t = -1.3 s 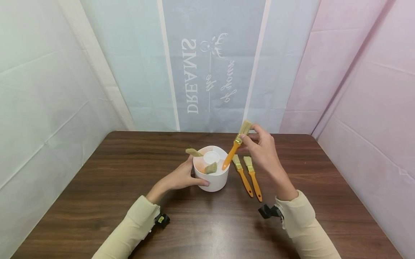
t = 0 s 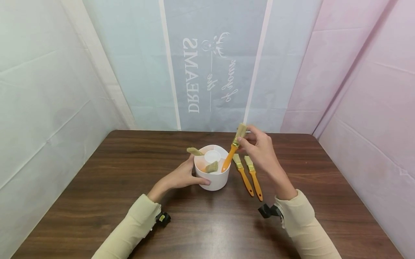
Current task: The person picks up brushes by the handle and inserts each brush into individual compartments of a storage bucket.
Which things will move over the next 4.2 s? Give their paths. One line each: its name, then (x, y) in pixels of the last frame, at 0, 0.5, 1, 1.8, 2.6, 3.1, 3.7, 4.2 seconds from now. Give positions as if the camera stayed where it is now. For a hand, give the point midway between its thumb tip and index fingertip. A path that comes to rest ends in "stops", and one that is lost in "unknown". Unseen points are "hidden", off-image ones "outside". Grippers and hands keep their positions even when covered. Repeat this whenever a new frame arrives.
orange-handled paintbrush: (234, 147) (234, 149) (233, 150) (233, 152) (231, 153) (231, 154) (231, 156) (230, 157)
right hand: (240, 135) (241, 136) (240, 137) (239, 138) (237, 141) (237, 142) (238, 143) (236, 145)

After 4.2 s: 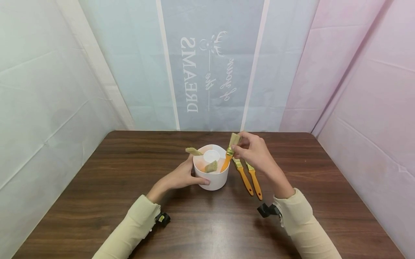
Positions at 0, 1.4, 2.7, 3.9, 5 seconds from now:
orange-handled paintbrush: (229, 156) (227, 158) (225, 161) (224, 164) (224, 164)
right hand: (235, 144) (234, 145) (231, 149) (230, 154) (231, 151)

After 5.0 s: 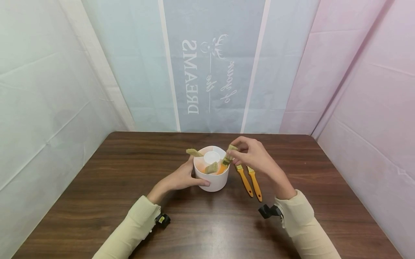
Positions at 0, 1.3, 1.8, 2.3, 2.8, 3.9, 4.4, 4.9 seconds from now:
orange-handled paintbrush: (224, 165) (222, 168) (219, 170) (214, 171) (210, 171) stops
orange-handled paintbrush: (254, 178) (254, 178) (254, 178) (254, 178) (254, 178) (253, 175) (254, 173) (254, 169)
left hand: (209, 168) (203, 167) (200, 169) (201, 171) (205, 172) stops
right hand: (232, 151) (254, 149) (255, 154) (255, 160) (254, 166) (254, 169) (254, 166) (255, 160)

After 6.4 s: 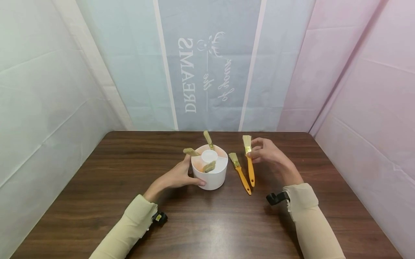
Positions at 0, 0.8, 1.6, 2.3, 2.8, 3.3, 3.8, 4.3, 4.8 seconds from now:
orange-handled paintbrush: (250, 161) (247, 154) (244, 147) (240, 139) (237, 138) (234, 139) (234, 140) stops
right hand: (252, 151) (250, 143) (250, 136) (248, 128) (246, 128) (242, 131) (240, 133) stops

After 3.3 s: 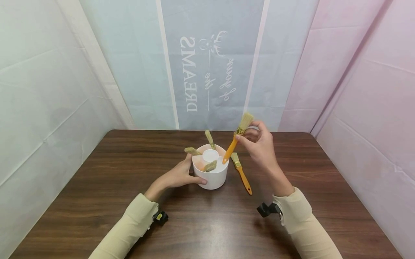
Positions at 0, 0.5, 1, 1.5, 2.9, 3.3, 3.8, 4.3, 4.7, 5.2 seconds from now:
orange-handled paintbrush: (236, 139) (235, 140) (234, 141) (233, 142) (231, 145) (230, 145) (230, 147) (229, 148) stops
right hand: (243, 131) (242, 133) (240, 134) (240, 134) (237, 136) (237, 135) (236, 135) (234, 136) (233, 137) (233, 140)

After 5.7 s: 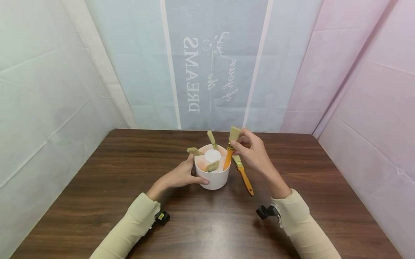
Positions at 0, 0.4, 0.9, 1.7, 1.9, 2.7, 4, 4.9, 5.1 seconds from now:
orange-handled paintbrush: (230, 151) (230, 152) (230, 152) (229, 155) (229, 155) (228, 157) (227, 160) stops
right hand: (234, 140) (234, 141) (234, 141) (234, 144) (234, 145) (234, 145) (232, 147) stops

